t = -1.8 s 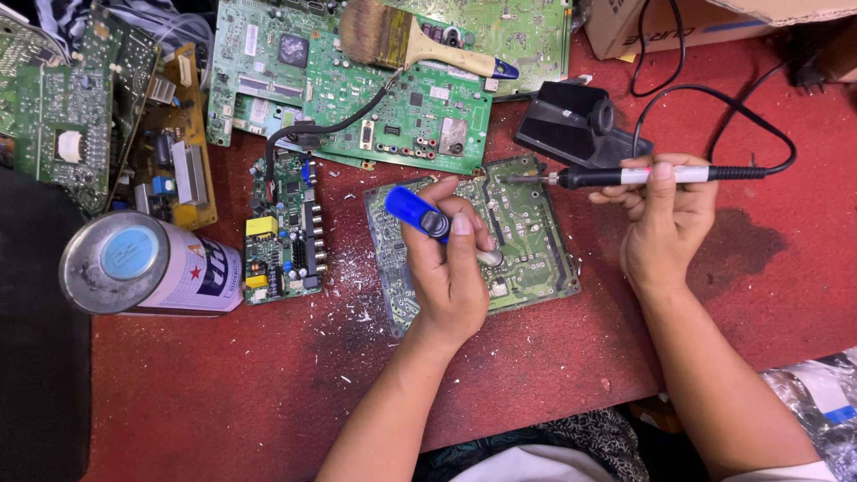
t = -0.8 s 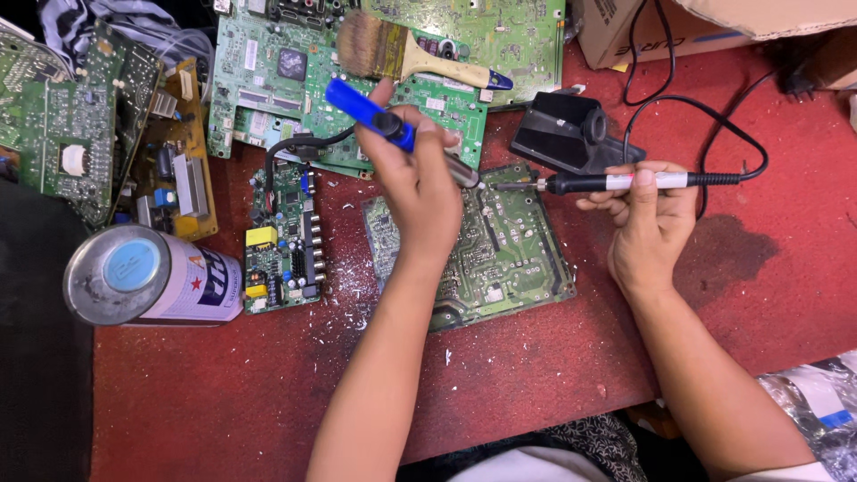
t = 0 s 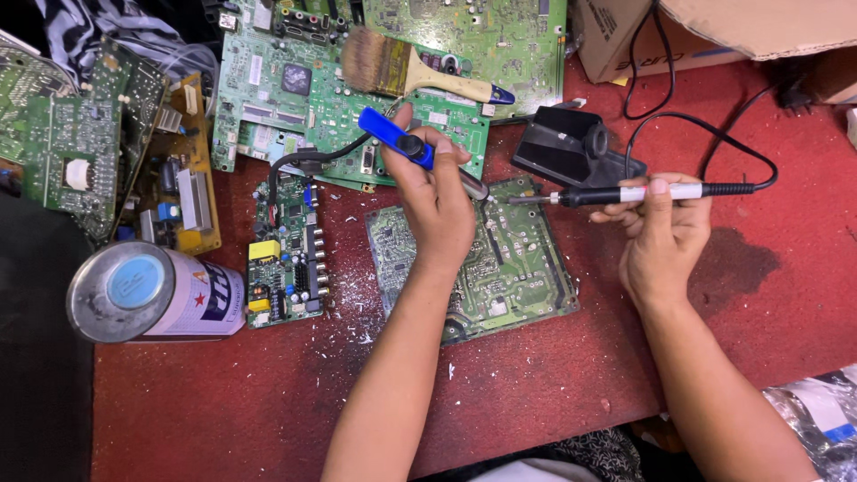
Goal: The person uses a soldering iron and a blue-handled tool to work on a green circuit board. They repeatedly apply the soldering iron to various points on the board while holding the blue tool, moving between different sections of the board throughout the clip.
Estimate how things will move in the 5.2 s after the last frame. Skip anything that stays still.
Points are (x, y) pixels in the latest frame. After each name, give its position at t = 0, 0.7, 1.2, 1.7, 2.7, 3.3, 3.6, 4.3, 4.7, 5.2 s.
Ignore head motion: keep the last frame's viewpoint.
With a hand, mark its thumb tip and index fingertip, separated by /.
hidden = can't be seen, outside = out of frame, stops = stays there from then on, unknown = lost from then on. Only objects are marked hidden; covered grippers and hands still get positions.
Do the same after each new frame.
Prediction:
black and white soldering iron: (625, 194) (638, 192) (651, 191) (633, 194) (526, 243) (519, 243) (517, 245) (501, 260) (496, 266) (494, 272)
blue and silver desoldering pump: (423, 154) (482, 155) (378, 201) (281, 239) (302, 229) (304, 230) (304, 230) (298, 228) (301, 227) (305, 227)
left hand: (440, 146)/(408, 111) (503, 158)/(483, 110) (352, 188)/(421, 207) (251, 220)/(162, 201) (309, 219)/(269, 190) (311, 219)/(274, 189) (311, 218)/(275, 188) (306, 216)/(275, 188) (308, 217)/(277, 187) (314, 216)/(281, 187)
right hand: (663, 183)/(662, 180) (677, 182)/(674, 181) (692, 180)/(689, 181) (670, 180)/(665, 182) (559, 237)/(560, 229) (549, 241)/(551, 230) (545, 242)/(550, 233) (522, 261)/(536, 255) (514, 270)/(528, 263) (510, 278)/(525, 268)

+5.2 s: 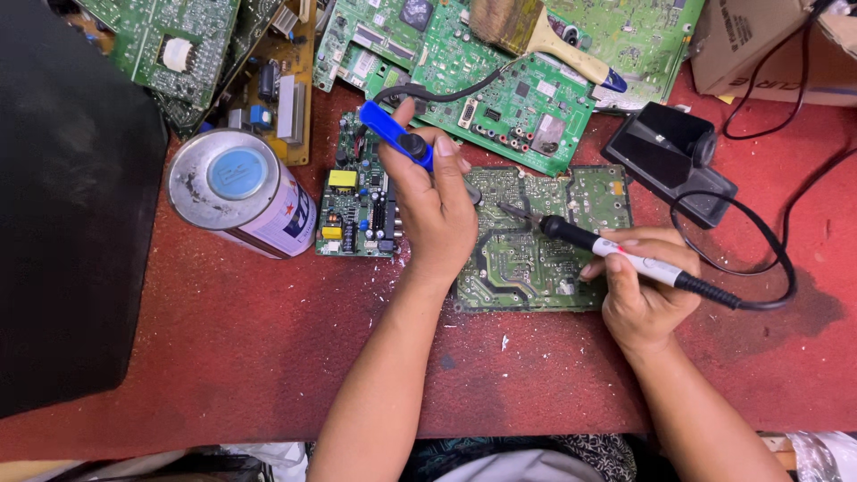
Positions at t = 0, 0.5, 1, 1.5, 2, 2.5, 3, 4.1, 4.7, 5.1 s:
black and white soldering iron: (599, 246) (601, 246) (594, 253) (595, 253) (597, 252) (596, 252) (595, 255) (683, 237) (659, 242) (655, 236)
blue and silver desoldering pump: (424, 154) (427, 154) (428, 156) (429, 137) (430, 144) (434, 147) (433, 146) (527, 160) (410, 146) (412, 143)
left hand: (439, 145)/(411, 107) (443, 146)/(414, 106) (445, 146)/(416, 108) (444, 124)/(412, 87) (445, 134)/(419, 98) (451, 137)/(422, 100) (450, 138)/(421, 101) (549, 168)/(538, 119) (412, 137)/(435, 127) (420, 125)/(343, 77)
right hand: (618, 255)/(634, 249) (616, 255)/(635, 251) (599, 261)/(621, 258) (609, 258)/(619, 256) (603, 257)/(614, 253) (607, 260)/(619, 254) (604, 257)/(614, 257) (721, 235)/(727, 237) (693, 239)/(700, 241) (688, 234)/(696, 234)

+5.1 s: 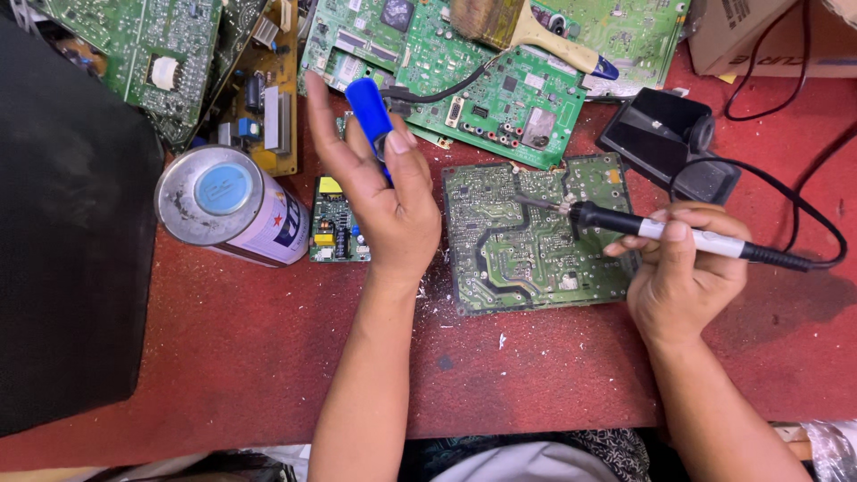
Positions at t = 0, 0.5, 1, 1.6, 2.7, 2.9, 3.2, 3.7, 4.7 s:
black and white soldering iron: (645, 229) (623, 225) (622, 240) (623, 225) (618, 223) (612, 231) (620, 224) (606, 215) (582, 225)
left hand: (392, 134)/(314, 90) (392, 137)/(371, 100) (384, 130)/(359, 90) (396, 128)/(368, 81) (394, 129)/(360, 85) (389, 127)/(359, 86) (394, 127)/(365, 82) (399, 138)/(344, 94) (406, 134)/(361, 90)
right hand: (678, 226)/(688, 225) (655, 232)/(660, 221) (660, 224)/(648, 217) (672, 217)/(652, 206) (666, 216)/(663, 216) (661, 221)/(655, 219) (670, 220)/(672, 214) (649, 220)/(656, 209) (618, 238)/(627, 223)

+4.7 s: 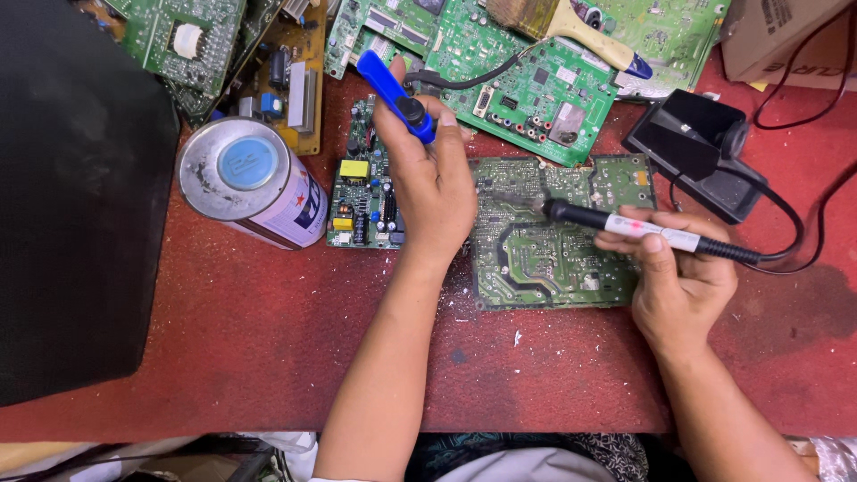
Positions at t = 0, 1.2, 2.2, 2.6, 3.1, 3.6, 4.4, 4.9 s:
black and white soldering iron: (613, 224) (600, 230) (600, 223) (598, 221) (601, 223) (606, 224) (639, 212) (623, 224)
right hand: (651, 239)/(661, 225) (640, 246)/(651, 229) (638, 232)/(643, 217) (639, 233)/(642, 216) (639, 232)/(644, 217) (647, 234)/(654, 217) (680, 228)/(693, 216) (663, 241)/(673, 224)

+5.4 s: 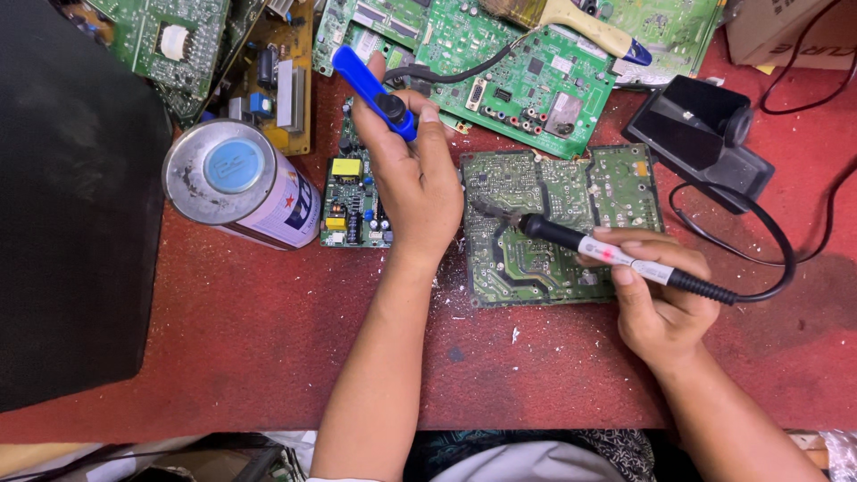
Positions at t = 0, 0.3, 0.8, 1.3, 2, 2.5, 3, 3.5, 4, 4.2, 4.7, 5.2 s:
black and white soldering iron: (587, 246) (588, 242) (649, 216) (677, 215) (675, 212) (675, 210) (666, 211) (667, 227) (665, 218) (666, 217) (670, 216) (670, 210)
blue and silver desoldering pump: (403, 120) (405, 121) (413, 122) (452, 134) (471, 137) stops
left hand: (422, 112)/(375, 64) (427, 113)/(381, 66) (434, 113)/(397, 60) (480, 127)/(440, 77) (497, 133)/(461, 77) stops
right hand: (622, 269)/(636, 253) (624, 265)/(638, 248) (699, 230)/(713, 213) (742, 212)/(749, 198) (709, 204)/(741, 193) (709, 200)/(735, 198) (702, 209)/(724, 207) (698, 229)/(733, 228) (699, 219)/(726, 215) (700, 218)/(727, 215) (707, 217)/(732, 214) (704, 206)/(727, 204)

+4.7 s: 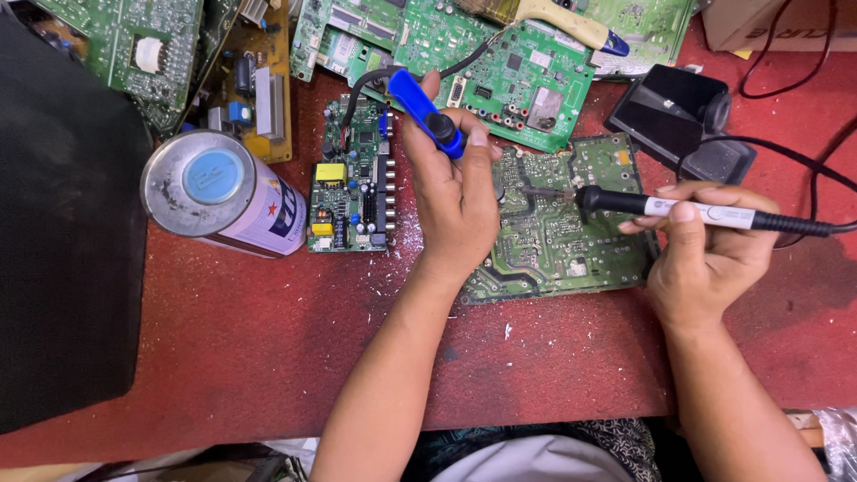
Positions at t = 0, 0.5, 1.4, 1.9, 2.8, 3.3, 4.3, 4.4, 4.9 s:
black and white soldering iron: (651, 206) (651, 200) (652, 187) (654, 185) (651, 184) (652, 184) (702, 180) stops
blue and silver desoldering pump: (450, 138) (450, 137) (444, 136) (431, 124) (421, 130) (425, 132) (533, 150) (483, 144) (416, 127)
left hand: (475, 134)/(434, 79) (475, 132)/(434, 79) (473, 128)/(429, 76) (441, 106)/(394, 65) (435, 118)/(390, 79) (441, 120)/(396, 79) (561, 158)/(549, 103) (521, 156)/(510, 128) (422, 115)/(362, 51)
right hand: (686, 205)/(710, 201) (683, 194)/(706, 191) (675, 181)/(703, 166) (680, 179)/(702, 162) (678, 177)/(694, 168) (678, 176)/(693, 169) (743, 171)/(757, 167) (746, 170)/(760, 166) (750, 169)/(766, 165)

